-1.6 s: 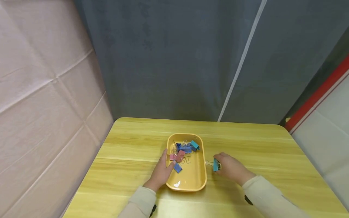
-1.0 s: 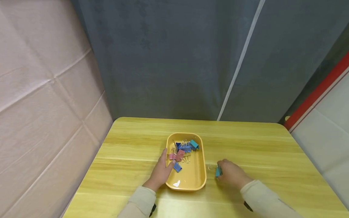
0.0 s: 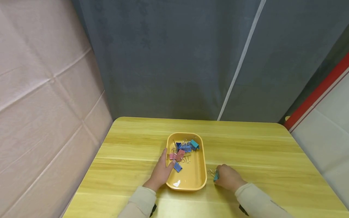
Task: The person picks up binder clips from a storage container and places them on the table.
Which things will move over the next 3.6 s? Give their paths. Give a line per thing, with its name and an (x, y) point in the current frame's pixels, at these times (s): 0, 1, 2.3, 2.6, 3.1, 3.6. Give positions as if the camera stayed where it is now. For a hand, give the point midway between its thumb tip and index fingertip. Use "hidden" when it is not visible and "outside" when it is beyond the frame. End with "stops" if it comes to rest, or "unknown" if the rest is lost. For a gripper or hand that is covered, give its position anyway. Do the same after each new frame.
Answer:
right hand: (217, 181) (217, 183) (218, 175) (216, 169) (208, 166) (200, 167)

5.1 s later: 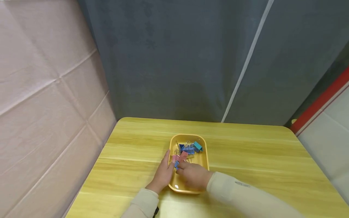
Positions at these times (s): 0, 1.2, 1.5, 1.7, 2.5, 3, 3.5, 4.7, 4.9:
right hand: (181, 177) (177, 174) (176, 173) (177, 172) (175, 177) (179, 182) (181, 184) (183, 181) (183, 181)

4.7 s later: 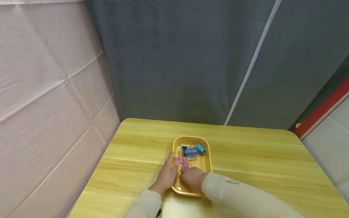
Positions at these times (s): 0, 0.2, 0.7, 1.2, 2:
pink binder clip: (186, 163) (186, 164) (187, 165) (188, 167) (186, 179)

